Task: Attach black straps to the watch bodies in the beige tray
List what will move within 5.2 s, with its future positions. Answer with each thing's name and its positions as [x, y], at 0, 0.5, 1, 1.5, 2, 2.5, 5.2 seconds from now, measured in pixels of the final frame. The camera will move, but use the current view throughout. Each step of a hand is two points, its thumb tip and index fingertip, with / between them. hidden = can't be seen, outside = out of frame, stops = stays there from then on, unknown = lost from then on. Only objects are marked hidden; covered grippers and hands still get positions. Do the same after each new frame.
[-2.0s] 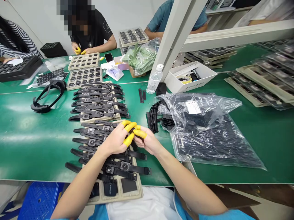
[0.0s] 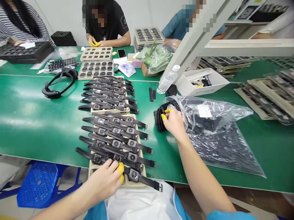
black smartwatch body: hidden [136, 114] [144, 120] [146, 120] [145, 122] [145, 122] [147, 127]
pair of black watch straps: [163, 116] [149, 121] [149, 131] [149, 131] [150, 130] [149, 130] [153, 131]
left hand: [120, 180]/[115, 178] [134, 121]/[136, 117] [140, 123]/[150, 116] [142, 122]/[151, 116] [142, 126]/[145, 120] [141, 126]/[146, 120] [145, 129]/[148, 122]
right hand: [163, 115]/[164, 114] [151, 119]/[149, 117] [147, 124]/[146, 127] [150, 122]/[148, 125] [149, 120]/[150, 126] [148, 121]/[149, 127] [147, 125]/[153, 133]

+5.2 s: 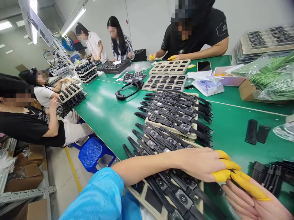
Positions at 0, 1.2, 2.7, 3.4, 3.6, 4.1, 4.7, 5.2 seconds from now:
black smartwatch body: [231, 174] [241, 170] [158, 199] stops
black smartwatch body: [137, 187] [137, 187] [137, 187] [137, 187] [139, 181] [216, 140] [226, 158] [230, 158]
pair of black watch straps: [241, 188] [252, 183] outside stops
pair of black watch straps: hidden hidden hidden [271, 178] [283, 176] [241, 170] [238, 178] [240, 177]
left hand: [225, 175]/[237, 168] [235, 174]/[265, 170] [143, 175]/[142, 175] [130, 178]/[130, 179] [126, 172]/[131, 176] [211, 147]/[216, 140] [213, 157]/[243, 162] [220, 157]/[239, 159]
right hand: [235, 173]/[245, 192] [245, 177]/[240, 176] outside [267, 172]/[287, 171] [283, 177]/[289, 173] [242, 160]/[237, 158] [238, 168]/[229, 170] [246, 168]/[238, 172]

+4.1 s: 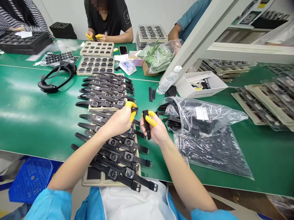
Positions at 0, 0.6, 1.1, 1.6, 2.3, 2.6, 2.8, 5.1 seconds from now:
black smartwatch body: [134, 109] [142, 118] [143, 117] [142, 120] [140, 120] [120, 104] [118, 105] [144, 120]
pair of black watch straps: [147, 123] [147, 128] [147, 127] [147, 127] [149, 134] [135, 121] [134, 122] [150, 125]
left hand: [132, 115]/[134, 110] [136, 121]/[147, 117] [139, 120]/[146, 116] [138, 122]/[144, 117] [142, 122]/[142, 119] [127, 101]/[122, 102] [125, 101]/[122, 102] [141, 123]/[146, 113]
right hand: [145, 117]/[144, 116] [145, 123]/[143, 126] [147, 120]/[146, 125] [146, 120]/[147, 126] [147, 121]/[143, 124] [142, 126]/[140, 133] [143, 124]/[144, 129] [143, 127]/[147, 132]

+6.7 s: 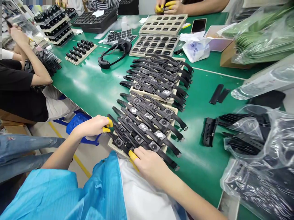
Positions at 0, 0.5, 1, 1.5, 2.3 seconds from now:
black smartwatch with straps: [154, 147] [154, 147] [154, 147] [151, 161] [135, 151]
black smartwatch body: [138, 139] [138, 139] [138, 139] [136, 152] [121, 139]
black smartwatch body: [119, 142] [118, 142] [118, 142] [119, 141] [106, 126]
pair of black watch straps: [148, 149] [148, 149] [148, 149] [149, 168] [131, 160]
pair of black watch straps: [129, 152] [130, 155] [130, 155] [133, 156] [116, 143]
beige tray of watches: [143, 127] [143, 127] [143, 127] [141, 133] [135, 120]
left hand: [109, 129]/[109, 130] [112, 148]/[108, 148] [113, 147]/[105, 147] [110, 166]/[123, 143] [110, 130]/[119, 124]
right hand: [135, 159]/[136, 163] [205, 118]/[207, 116] [200, 121]/[205, 120] [202, 120]/[202, 120] [203, 118]/[201, 116]

